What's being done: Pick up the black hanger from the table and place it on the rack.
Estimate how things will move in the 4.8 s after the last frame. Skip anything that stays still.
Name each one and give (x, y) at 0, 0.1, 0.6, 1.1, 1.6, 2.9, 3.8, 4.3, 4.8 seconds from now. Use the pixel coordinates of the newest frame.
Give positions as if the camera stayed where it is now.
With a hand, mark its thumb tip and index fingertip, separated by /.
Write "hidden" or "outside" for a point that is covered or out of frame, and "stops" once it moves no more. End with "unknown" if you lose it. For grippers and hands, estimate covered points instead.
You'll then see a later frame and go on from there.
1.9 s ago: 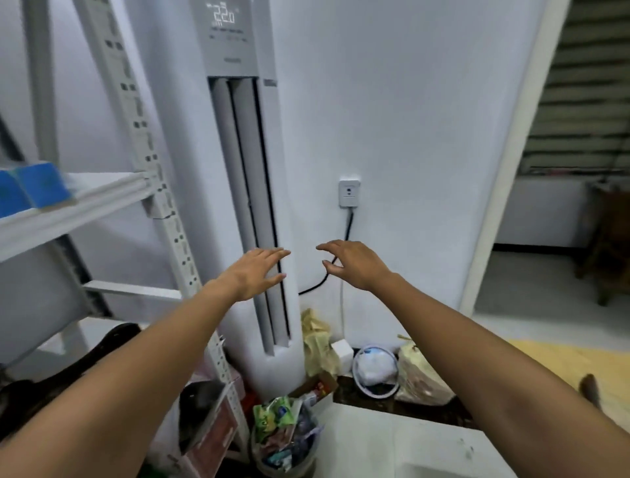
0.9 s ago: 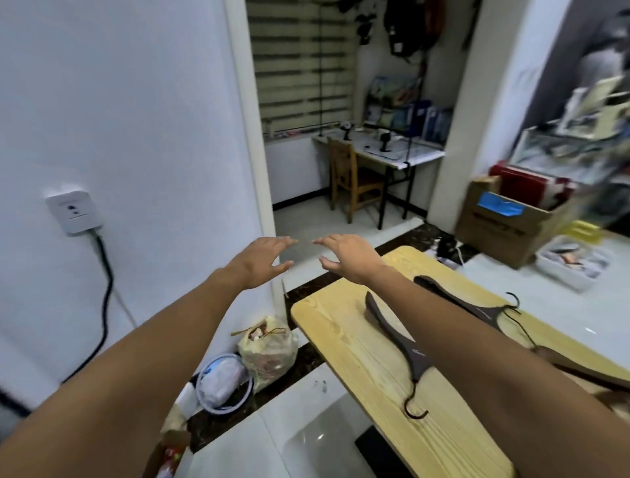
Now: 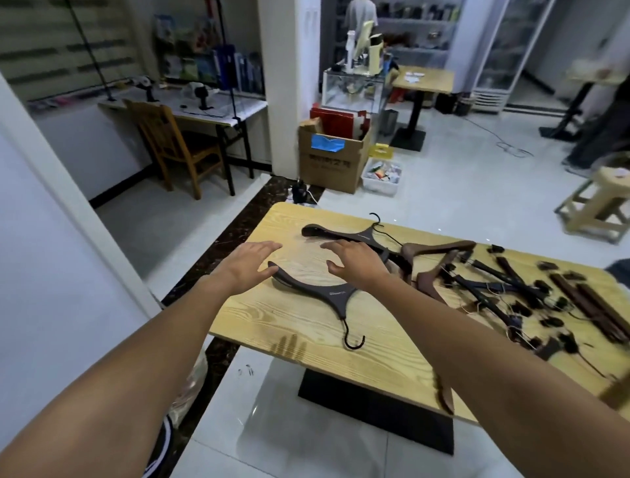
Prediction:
black wide-shoulder hanger: (362, 238) (362, 238) (362, 238) (362, 238) (366, 232) (364, 217) (393, 222) (368, 224) (334, 231)
black wide-shoulder hanger: (336, 295) (336, 295) (336, 295) (336, 295) (336, 295) (336, 295) (336, 300) (322, 300) (325, 292)
left hand: (278, 265)/(281, 241) (287, 265)/(290, 242) (312, 256)/(317, 237) (335, 246)/(338, 231) (350, 248)/(353, 236) (355, 248)/(360, 237) (369, 266)/(384, 272) (314, 265)/(321, 256) (292, 289)/(290, 287)
right hand: (326, 260)/(322, 242) (335, 263)/(331, 245) (362, 255)/(359, 240) (373, 242)/(372, 231) (383, 246)/(386, 238) (389, 235)/(389, 229) (413, 239)/(418, 239) (393, 239)/(394, 237) (353, 250)/(362, 247)

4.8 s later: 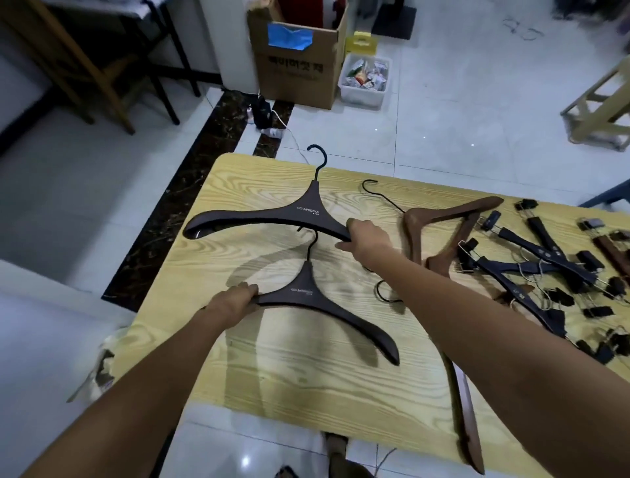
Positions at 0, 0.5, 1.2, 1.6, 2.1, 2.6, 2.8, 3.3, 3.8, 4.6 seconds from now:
black wide-shoulder hanger: (308, 211) (304, 221) (182, 171) outside outside hidden hidden hidden hidden hidden
black wide-shoulder hanger: (303, 292) (298, 302) (202, 265) (93, 258) outside outside outside outside hidden hidden
left hand: (256, 304)/(253, 299) (255, 318)/(238, 319) (131, 306)/(110, 312) outside outside outside unknown
right hand: (339, 241)/(352, 233) (338, 252)/(351, 248) (245, 215)/(268, 209) (91, 193)/(135, 178) outside outside outside unknown

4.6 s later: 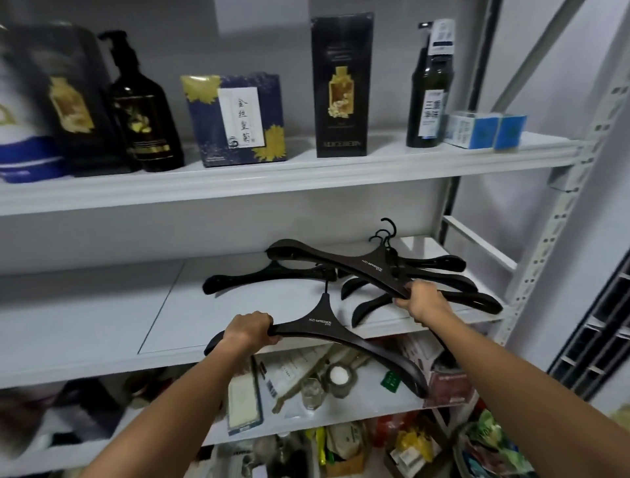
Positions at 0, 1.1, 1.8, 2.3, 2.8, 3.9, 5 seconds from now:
black wide-shoulder hanger: (372, 265) (315, 237) (304, 242) (285, 262) (270, 299) stops
black wide-shoulder hanger: (322, 322) (280, 292) (280, 292) (273, 287) (278, 287) stops
left hand: (280, 334)/(264, 332) (241, 294)/(231, 293) (247, 290)/(242, 283) (238, 286)/(237, 283) (242, 298)/(245, 288) (251, 298)/(244, 286) (266, 265)/(273, 253)
right hand: (392, 299)/(400, 291) (334, 263)/(343, 266) (324, 266)/(332, 267) (309, 284)/(317, 281) (298, 311)/(305, 305) (287, 310)/(306, 292) (310, 265)/(307, 256)

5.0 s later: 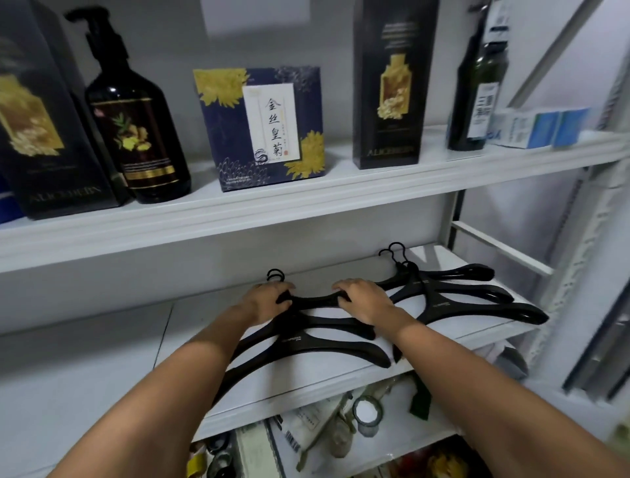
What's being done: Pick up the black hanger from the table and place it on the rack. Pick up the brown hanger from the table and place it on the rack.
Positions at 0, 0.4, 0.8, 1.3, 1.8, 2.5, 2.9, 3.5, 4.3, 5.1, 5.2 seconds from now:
left hand: (288, 302)/(292, 285) (360, 275)/(367, 253) (477, 283)/(487, 258) outside outside unknown
right hand: (341, 296)/(334, 285) (403, 272)/(391, 256) (529, 288)/(512, 267) outside outside unknown

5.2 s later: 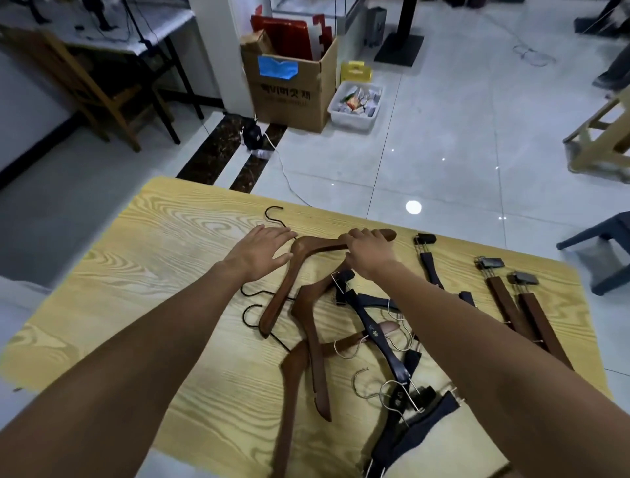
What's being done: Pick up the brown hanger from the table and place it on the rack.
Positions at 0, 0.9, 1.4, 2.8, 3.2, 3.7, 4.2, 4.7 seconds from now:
thick brown wooden hanger: (304, 245) (304, 245) (300, 246) (323, 249) (336, 254) (325, 246) (318, 244) (313, 232)
notched brown wooden hanger: (304, 301) (304, 301) (304, 301) (304, 301) (304, 301) (304, 301) (303, 296) (262, 293)
left hand: (291, 252)/(295, 229) (298, 255)/(303, 236) (281, 257)/(284, 237) (284, 329)/(289, 300) (307, 348)/(306, 320) (318, 338)/(299, 314) (318, 339)/(290, 304) (255, 322)/(243, 311)
right hand: (350, 251)/(344, 235) (348, 248)/(343, 231) (340, 239)/(340, 230) (358, 269)/(368, 268) (371, 282)/(381, 278) (360, 270)/(368, 263) (352, 268)/(361, 263) (349, 258)/(359, 257)

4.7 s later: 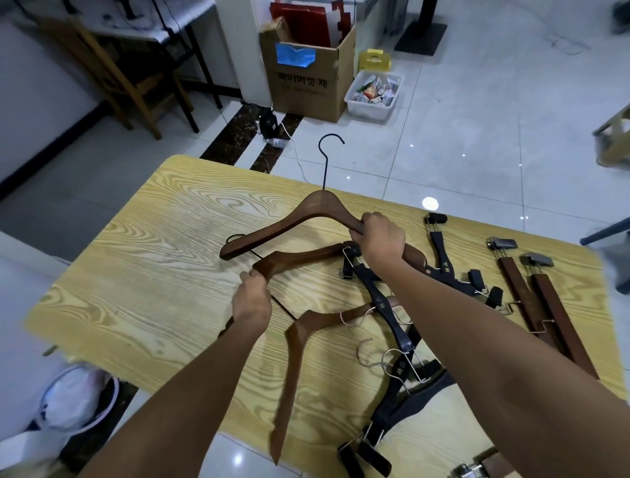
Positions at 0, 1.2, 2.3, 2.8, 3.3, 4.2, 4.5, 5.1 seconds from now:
thick brown wooden hanger: (322, 203) outside hidden hidden hidden hidden hidden hidden
notched brown wooden hanger: (271, 264) outside outside hidden hidden hidden hidden hidden
left hand: (263, 288)/(252, 278) outside outside unknown
right hand: (356, 229)/(366, 229) (51, 214)/(93, 207) outside unknown

